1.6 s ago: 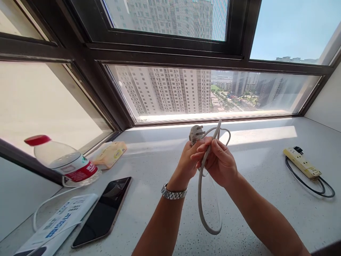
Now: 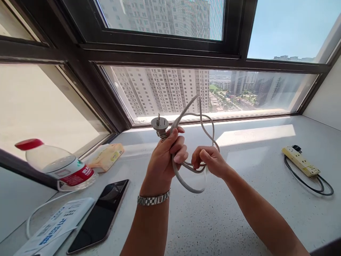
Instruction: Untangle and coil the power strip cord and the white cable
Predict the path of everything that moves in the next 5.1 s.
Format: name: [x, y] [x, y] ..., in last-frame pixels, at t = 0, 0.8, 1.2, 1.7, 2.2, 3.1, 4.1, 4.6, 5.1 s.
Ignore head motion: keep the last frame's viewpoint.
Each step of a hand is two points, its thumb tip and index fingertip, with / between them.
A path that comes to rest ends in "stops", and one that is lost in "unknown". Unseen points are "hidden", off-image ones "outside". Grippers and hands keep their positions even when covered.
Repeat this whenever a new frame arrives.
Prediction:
white power strip with grey cord: [204, 158] [206, 155] [217, 151] [228, 149] [233, 150] [251, 130] [253, 173] [243, 149] [239, 156]
left hand: [179, 128]/[182, 132] [81, 127]/[96, 159] [52, 130]/[64, 177] unknown
right hand: [204, 148]/[195, 161] [185, 172]/[188, 157] [209, 157]/[205, 153] [220, 154]/[217, 148] [224, 151]/[231, 143] [246, 129]/[263, 112] [259, 192]/[234, 166] [236, 146]/[235, 135] [229, 151]/[223, 140]

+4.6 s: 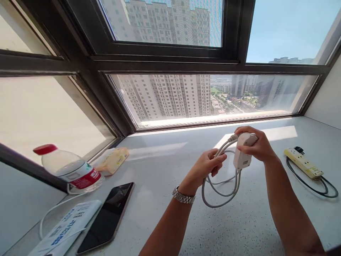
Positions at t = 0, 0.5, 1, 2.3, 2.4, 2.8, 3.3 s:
white power strip with grey cord: [244, 151] [240, 158] [236, 169] [239, 157] [237, 158] [256, 145] [265, 146]
left hand: [230, 156]/[224, 161] [223, 150]/[219, 161] [226, 166]/[217, 166] [216, 147]/[220, 152] [214, 148]/[217, 153] [214, 156]/[212, 155] [216, 159]/[216, 160]
right hand: [237, 148]/[235, 138] [229, 153]/[223, 143] [224, 165]/[217, 154] [232, 145]/[234, 145] [230, 147]/[233, 148] [263, 141]/[268, 142] [270, 145]/[283, 148]

